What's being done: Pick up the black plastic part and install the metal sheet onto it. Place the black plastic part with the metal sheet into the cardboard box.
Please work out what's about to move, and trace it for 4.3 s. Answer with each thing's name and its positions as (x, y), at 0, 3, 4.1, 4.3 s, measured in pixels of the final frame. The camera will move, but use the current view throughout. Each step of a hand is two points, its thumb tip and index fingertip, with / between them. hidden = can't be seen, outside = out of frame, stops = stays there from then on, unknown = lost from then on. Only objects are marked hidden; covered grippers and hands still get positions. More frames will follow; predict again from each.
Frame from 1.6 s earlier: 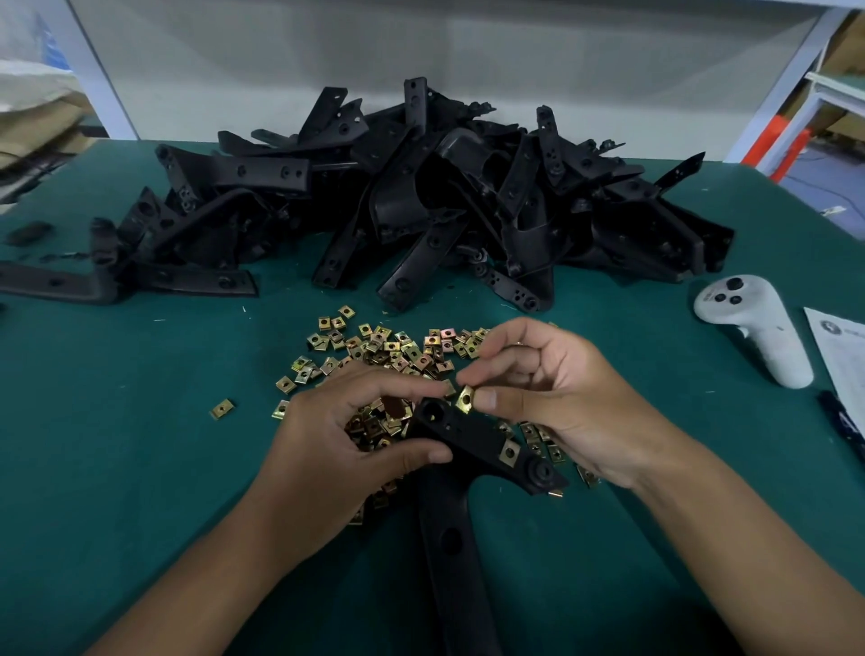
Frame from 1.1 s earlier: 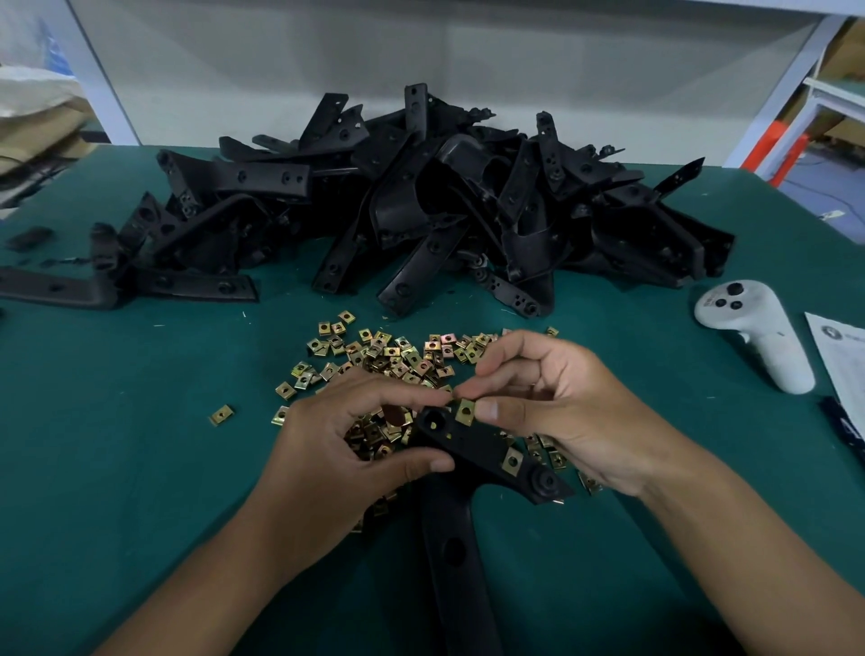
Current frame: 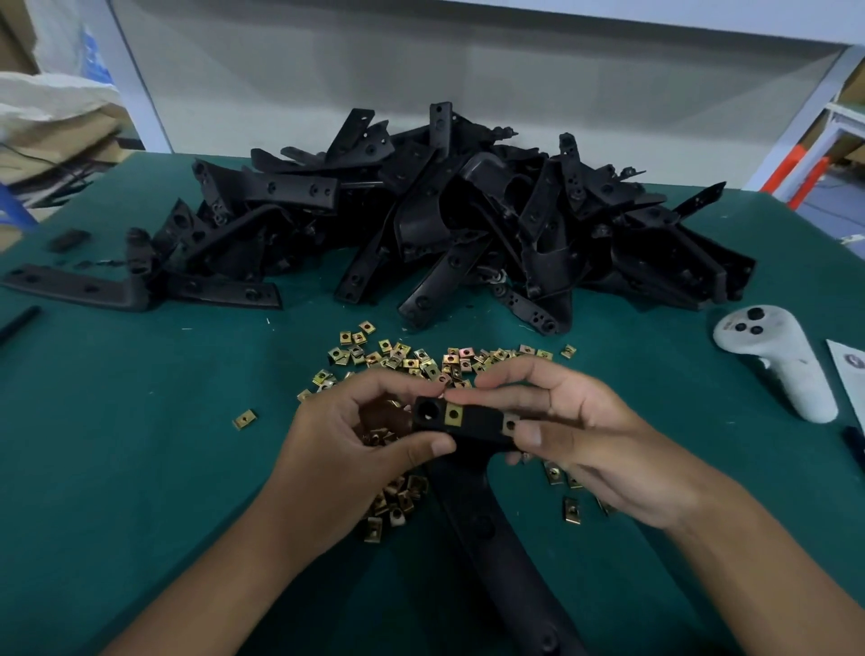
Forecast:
black plastic bracket: hidden (423, 441) (412, 498) (412, 499)
left hand: (452, 449)/(444, 393) (395, 374)/(415, 345) (446, 469)/(415, 402) (447, 467)/(416, 397)
right hand: (503, 426)/(475, 379) (457, 382)/(466, 448) (468, 388)/(468, 385) (486, 377)/(490, 357)

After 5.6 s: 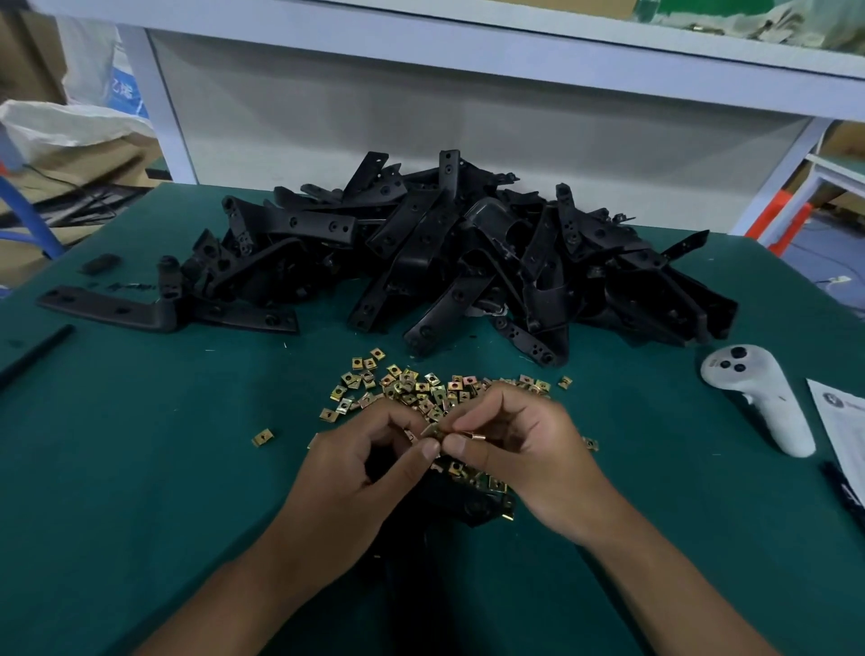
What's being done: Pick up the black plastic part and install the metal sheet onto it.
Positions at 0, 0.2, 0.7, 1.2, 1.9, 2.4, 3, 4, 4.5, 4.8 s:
black plastic bracket: (416, 525) (408, 525) (406, 542) (429, 541) (445, 545) (434, 527) (430, 510) (440, 506) stops
brass metal clip: (435, 433) (454, 424) (434, 436) (460, 439) (453, 459) (460, 460) (459, 461) (502, 481) stops
left hand: (435, 444)/(434, 441) (425, 435)/(424, 437) (438, 448)/(436, 446) (454, 511)/(432, 443) (453, 484)/(422, 445) (458, 494)/(426, 445) (456, 501)/(421, 441) (453, 468)/(453, 430) (453, 469)/(437, 433) (451, 467)/(436, 429)
right hand: (448, 444)/(460, 431) (455, 424)/(471, 414) (436, 434)/(432, 430) (463, 432)/(453, 433) (476, 414)/(444, 437) (505, 395)/(478, 381) (500, 399)/(500, 398) (467, 425)/(458, 417) (462, 425)/(451, 416) (459, 424)/(456, 430)

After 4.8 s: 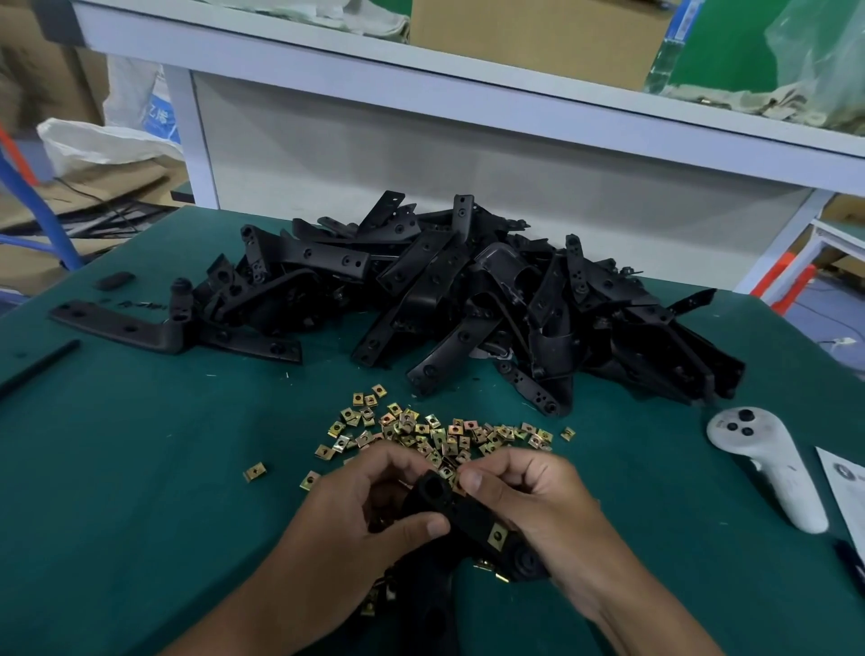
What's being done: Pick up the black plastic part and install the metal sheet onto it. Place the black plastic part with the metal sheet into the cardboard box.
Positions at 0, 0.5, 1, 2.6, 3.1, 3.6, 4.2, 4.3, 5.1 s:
black plastic bracket: (432, 561) (427, 559) (429, 558) outside hidden hidden hidden hidden hidden
black plastic bracket: (451, 354) (451, 354) (451, 354) (451, 354) (451, 354) (451, 354) (488, 371) (484, 412) (422, 436)
black plastic bracket: hidden hidden hidden hidden hidden hidden (421, 350) (415, 402) (402, 423)
brass metal clip: (497, 536) (493, 535) (496, 533) outside hidden hidden hidden hidden hidden
brass metal clip: (457, 483) (450, 477) (455, 481) outside hidden hidden hidden hidden hidden
left hand: (448, 521)/(435, 478) (445, 516)/(432, 480) (445, 518)/(435, 477) outside outside (374, 407)/(392, 452) (339, 401)/(374, 421) (368, 402)/(389, 397) (421, 478)/(440, 393)
right hand: (459, 476)/(455, 481) (449, 469)/(435, 464) (463, 481)/(452, 465) outside unknown

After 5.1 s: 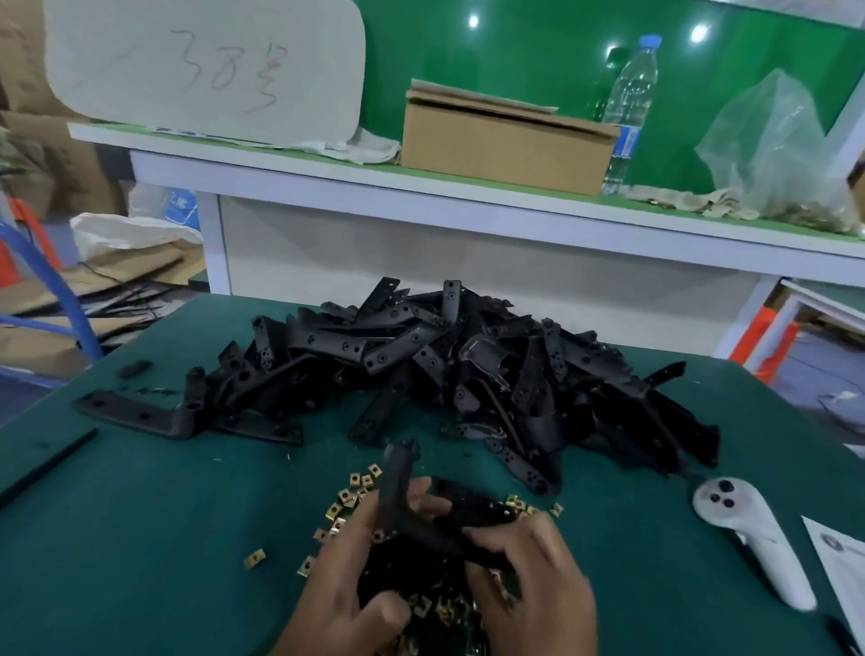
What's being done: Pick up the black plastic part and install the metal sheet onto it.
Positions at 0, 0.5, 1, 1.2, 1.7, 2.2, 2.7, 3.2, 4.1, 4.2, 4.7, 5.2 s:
black plastic bracket: (412, 521) (385, 546) (435, 563) (413, 547) (453, 609) (438, 598) (444, 606) (443, 612) (439, 626) (442, 626) (437, 640) (434, 632)
brass metal clip: hidden hidden hidden hidden hidden (488, 542) (482, 548) (476, 547) (477, 553) (477, 556) (479, 567) (460, 555)
left hand: (407, 565)/(427, 478) (356, 494)/(402, 495) (424, 542)/(446, 571) (406, 534)/(432, 530) (481, 601)/(455, 580) (459, 585)/(456, 555) (467, 583)/(459, 559) (462, 583)/(461, 559) (459, 580)/(465, 568) (469, 584)/(468, 566) (461, 584)/(471, 575) (460, 568)/(461, 552)
right hand: (465, 576)/(460, 542) (449, 602)/(460, 558) (479, 572)/(480, 551) (487, 552)/(484, 544) (496, 528)/(489, 529) (492, 539)/(480, 541) (477, 532)/(480, 543) (478, 544)/(472, 529) (487, 550)/(478, 539) (475, 556)/(472, 544) (485, 569)/(480, 557) (476, 554)/(454, 547)

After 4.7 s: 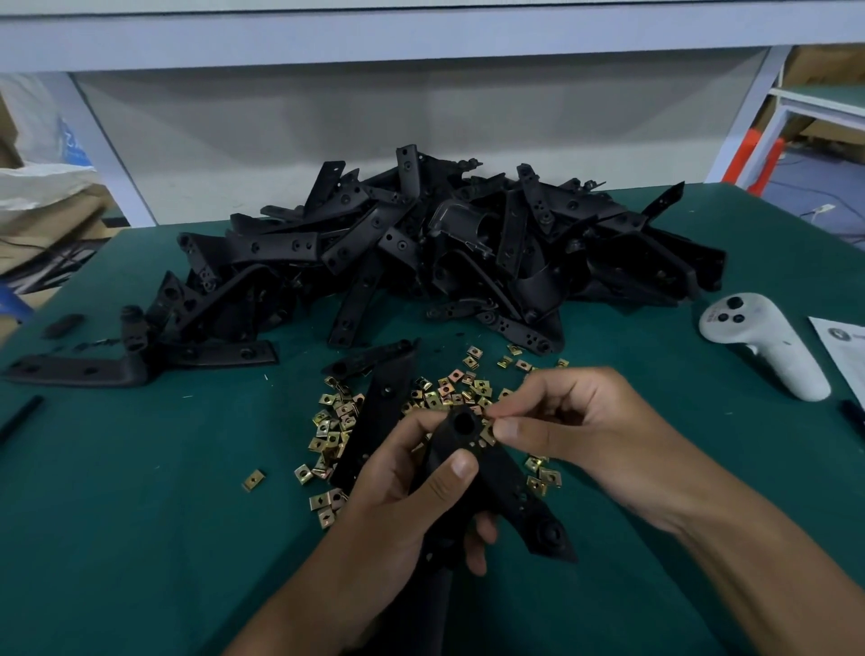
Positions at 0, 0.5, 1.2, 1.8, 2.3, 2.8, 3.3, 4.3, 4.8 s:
black plastic bracket: (453, 514) (449, 507) (422, 483) (424, 491) (434, 510) (432, 508) (430, 513) (557, 547) hidden
brass metal clip: (488, 433) (465, 426) (404, 402) (410, 406) (430, 412) (425, 407) (421, 408) (510, 412) hidden
brass metal clip: hidden hidden (506, 412) (494, 391) (481, 415) (483, 412) (480, 418) (584, 427) hidden
left hand: (471, 454)/(481, 443) (466, 438)/(466, 423) (466, 456)/(440, 420) (480, 470)/(433, 437) (495, 469)/(450, 429) (475, 456)/(455, 432) (474, 456)/(451, 428) (501, 431)/(513, 433) unknown
right hand: (495, 433)/(487, 423) (481, 421)/(456, 419) (500, 420)/(472, 368) (491, 397)/(470, 379) (486, 417)/(486, 416) (496, 409)/(487, 409) (495, 389)/(495, 420) (609, 469)/(597, 409) unknown

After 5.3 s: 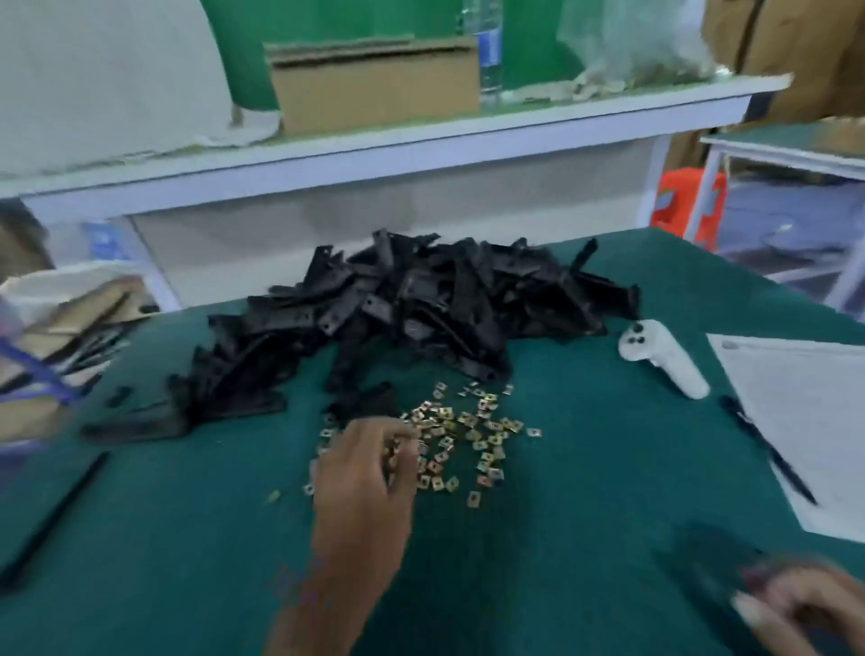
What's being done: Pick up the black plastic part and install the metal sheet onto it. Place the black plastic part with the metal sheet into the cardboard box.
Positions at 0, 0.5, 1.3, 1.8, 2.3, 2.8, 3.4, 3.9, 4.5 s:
black plastic bracket: (365, 408) (360, 407) (389, 432) (387, 458) (401, 464) (407, 481) (396, 478) (382, 484) (389, 486)
brass metal clip: hidden hidden (449, 405) (447, 396) (440, 401) (426, 418) (408, 421) (387, 425) (390, 425)
left hand: (427, 438)/(429, 438) (345, 427)/(345, 403) (409, 458)/(390, 391) (414, 460)/(401, 398) (422, 446)/(421, 446) (416, 443)/(424, 447) (399, 431)/(412, 440) (416, 455)/(404, 438) (417, 453)/(406, 434)
right hand: (680, 576)/(705, 585) (419, 453)/(412, 441) (456, 403)/(443, 395) (442, 402)/(440, 394) (440, 405)/(438, 395) (429, 415)/(428, 419) (467, 444)/(441, 414) (446, 411)/(433, 395) (446, 428)/(437, 400)

